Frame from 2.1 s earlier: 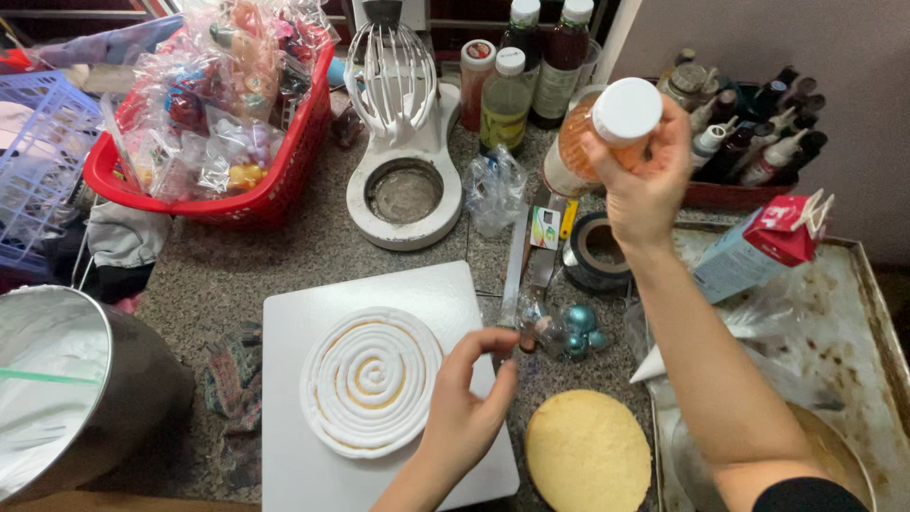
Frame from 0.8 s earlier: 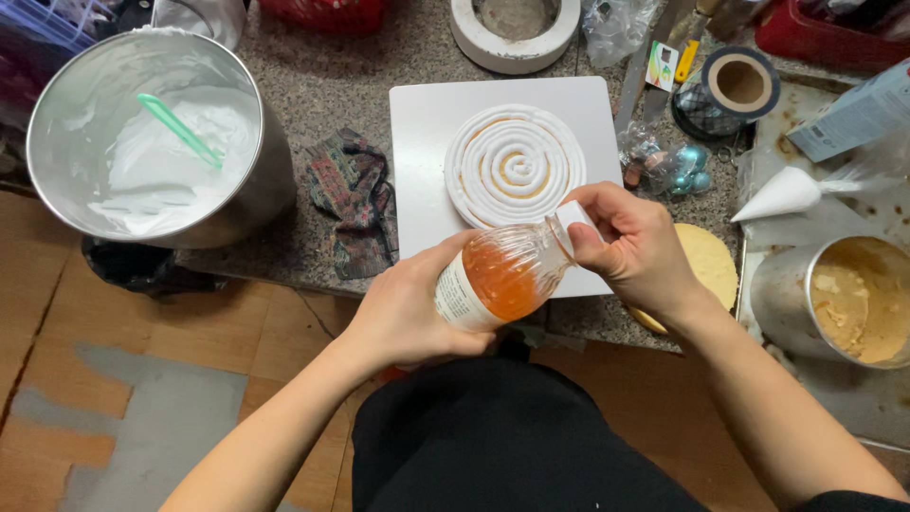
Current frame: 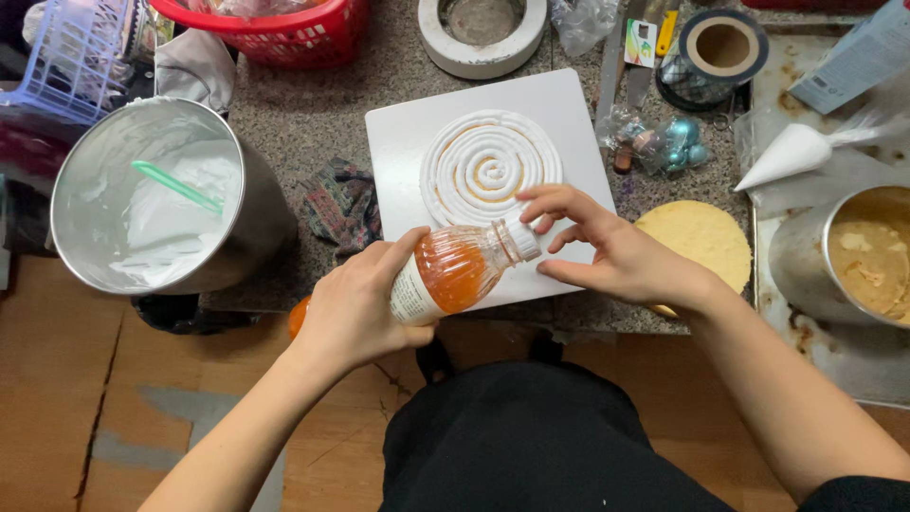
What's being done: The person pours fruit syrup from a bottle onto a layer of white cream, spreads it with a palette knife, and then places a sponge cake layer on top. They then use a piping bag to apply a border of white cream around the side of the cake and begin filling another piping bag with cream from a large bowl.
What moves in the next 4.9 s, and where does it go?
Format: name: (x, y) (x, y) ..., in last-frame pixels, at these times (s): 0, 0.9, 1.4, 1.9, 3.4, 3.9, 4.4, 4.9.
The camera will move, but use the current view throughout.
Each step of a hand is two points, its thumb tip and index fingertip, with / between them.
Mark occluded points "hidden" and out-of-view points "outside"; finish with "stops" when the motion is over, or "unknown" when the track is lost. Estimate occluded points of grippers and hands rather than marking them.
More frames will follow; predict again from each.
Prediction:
mango syrup bottle: (419, 284) (432, 279) (406, 266) (409, 254) (417, 259) (416, 260) (413, 254) (387, 214)
white bottle cap: (522, 236) (538, 227) (606, 184) (597, 201) stops
left hand: (427, 328)/(425, 228) (428, 331)/(428, 228) (418, 312)/(402, 212) (418, 303)/(412, 196) (423, 306)/(414, 200) (422, 308)/(412, 203) (423, 298)/(406, 202) (407, 252)/(376, 166)
right hand: (535, 262)/(520, 219) (549, 259)/(541, 239) (584, 195)/(620, 168) (578, 209)/(614, 189) (573, 214)/(607, 193) stops

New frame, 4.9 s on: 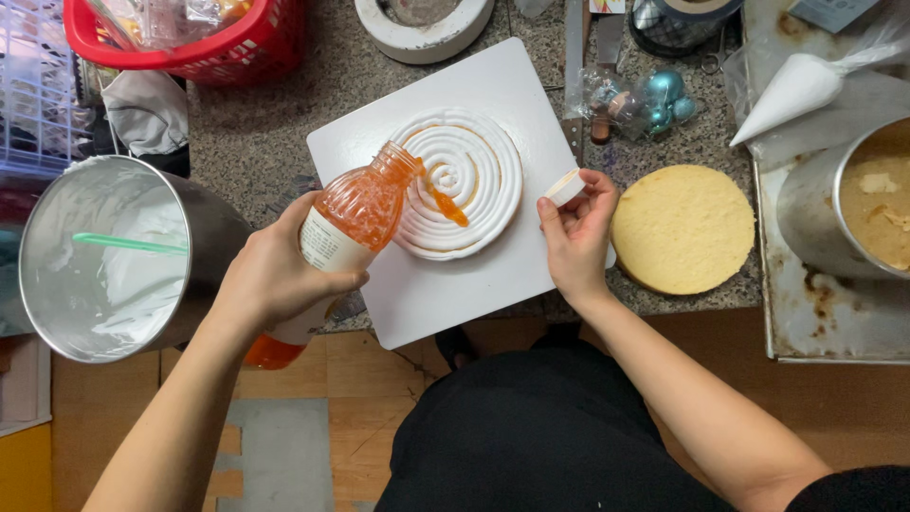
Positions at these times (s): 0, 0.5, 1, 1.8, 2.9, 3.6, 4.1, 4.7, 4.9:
mango syrup bottle: (334, 245) (326, 233) (339, 273) (367, 306) (371, 340) (359, 293) (382, 324) (369, 280) (372, 275)
white bottle cap: (564, 189) (566, 192) (565, 194) (566, 190) (579, 183) (576, 186) (514, 180) (565, 192) (566, 192)
left hand: (358, 282)/(318, 194) (350, 265)/(305, 183) (365, 305)/(335, 220) (376, 328)/(387, 272) (335, 369)/(411, 301) (389, 318)/(360, 244) (400, 361)/(409, 274) (399, 322)/(372, 228) (404, 312)/(377, 217)
right hand: (545, 203)/(581, 173) (546, 204)/(580, 175) (546, 206)/(580, 176) (546, 205)/(581, 173) (558, 193)/(593, 167) (557, 198)/(593, 170) (521, 212)/(512, 142) (550, 210)/(574, 174) (551, 209)/(577, 171)

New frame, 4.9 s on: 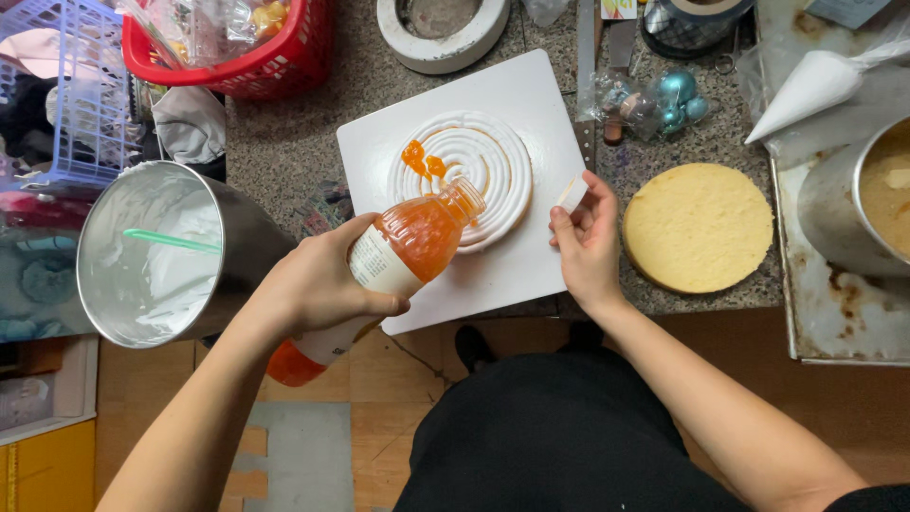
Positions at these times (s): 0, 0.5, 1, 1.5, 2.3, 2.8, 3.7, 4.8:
mango syrup bottle: (378, 273) (384, 270) (374, 252) (372, 252) (404, 296) (391, 312) (393, 320) (388, 341)
white bottle cap: (572, 196) (568, 200) (567, 200) (568, 199) (574, 195) (568, 178) (515, 235) (521, 278)
left hand: (406, 308)/(385, 219) (404, 309)/(382, 213) (399, 280)/(390, 205) (379, 280)/(390, 232) (343, 299)/(446, 251) (339, 311)/(444, 270) (336, 316)/(448, 282) (359, 363)/(414, 304)
right hand: (557, 213)/(583, 176) (553, 216)/(578, 180) (552, 216)/(580, 179) (553, 216)/(579, 179) (561, 208)/(585, 175) (563, 195)/(586, 154) (493, 175)/(436, 188) (485, 225)/(421, 225)

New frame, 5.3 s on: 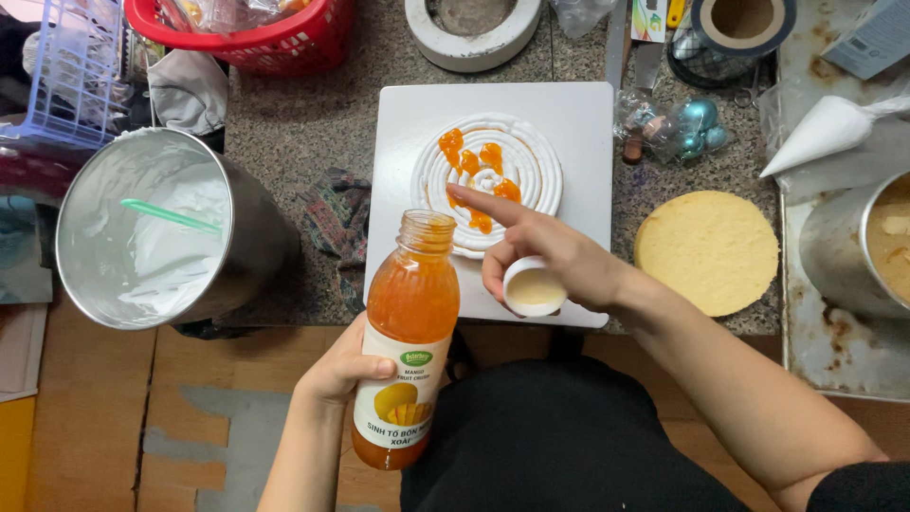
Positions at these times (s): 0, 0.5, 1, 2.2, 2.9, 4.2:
mango syrup bottle: (407, 341) (387, 338) (419, 341) (398, 358) stops
white bottle cap: (535, 287) (548, 286) (526, 306) hidden (488, 329) (467, 318)
left hand: (394, 361)/(430, 309) (349, 364)/(426, 302) (388, 370)/(454, 303) (378, 396)/(439, 321) (344, 388)/(445, 326) (382, 397)/(425, 321)
right hand: (512, 226)/(453, 193) (525, 232)/(475, 184) (498, 253)/(432, 212) (497, 304)/(428, 232) (462, 275)/(409, 221) (465, 298)/(410, 224)

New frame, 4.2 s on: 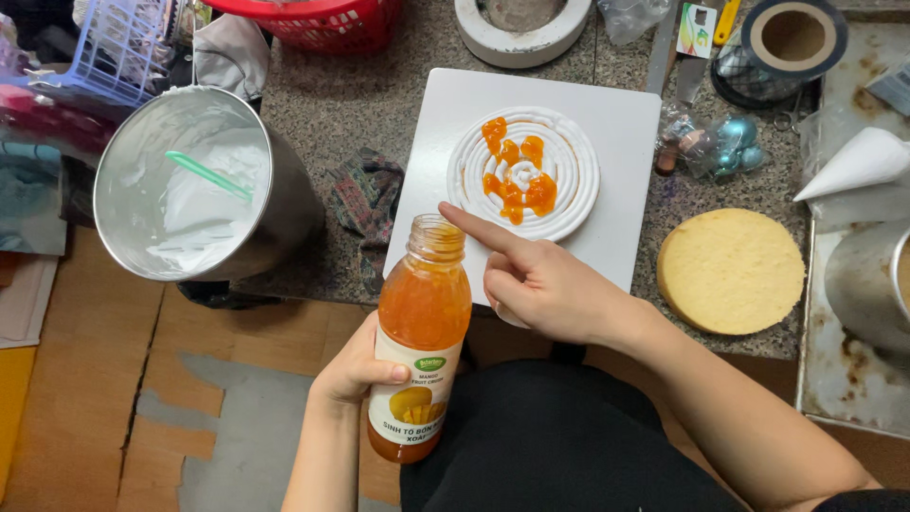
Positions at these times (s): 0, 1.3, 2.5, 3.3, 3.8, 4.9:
mango syrup bottle: (419, 341) (431, 282) (432, 287) (428, 284) (465, 260) outside
white bottle cap: (496, 302) (497, 186) (520, 220) (493, 220) (558, 182) outside
left hand: (402, 370)/(444, 303) (441, 331)/(407, 233) (428, 347)/(415, 239) (429, 340)/(411, 226) (473, 327)/(443, 202) (746, 110)/(705, 60)
right hand: (497, 282)/(449, 202) (521, 127)/(520, 101) (524, 211)/(507, 116) (521, 248)/(487, 137) (565, 202)/(561, 106) outside

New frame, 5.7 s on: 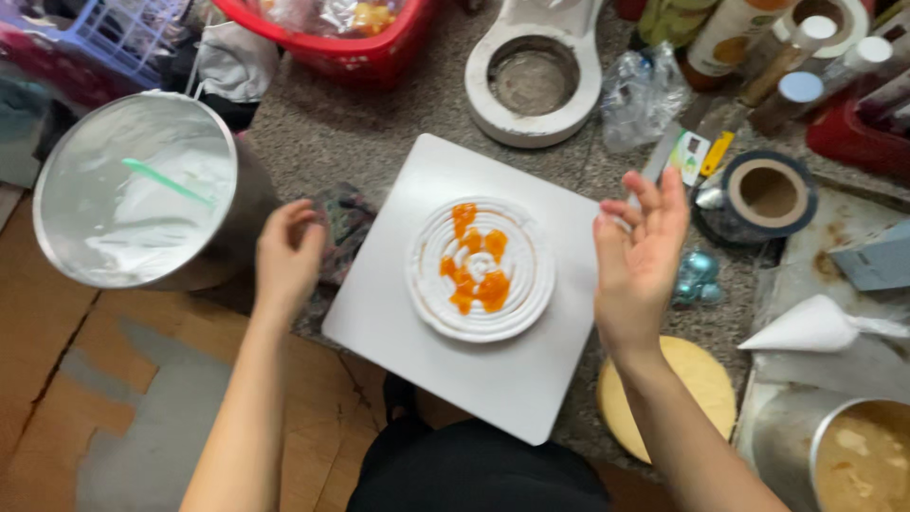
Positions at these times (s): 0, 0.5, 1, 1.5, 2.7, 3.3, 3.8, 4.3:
dark patterned cloth: (341, 228) (340, 294) (290, 321) (292, 325) (335, 269) stops
palette knife with wooden handle: (662, 218) (662, 218) (662, 218) (662, 218) (690, 205) (744, 329) (449, 427) (267, 489)
left hand: (320, 225)/(310, 200) (323, 280)/(324, 277) (255, 317)/(288, 330) (259, 310)/(295, 312) (432, 336)/(425, 310) (508, 409)/(524, 402) (460, 484)/(499, 475) (316, 442)/(327, 430)
right hand: (600, 225)/(667, 172) (261, 396)/(287, 333) (235, 367)/(237, 357) (228, 369)/(252, 360) (640, 265)/(667, 254) (636, 425)/(658, 401) outside outside

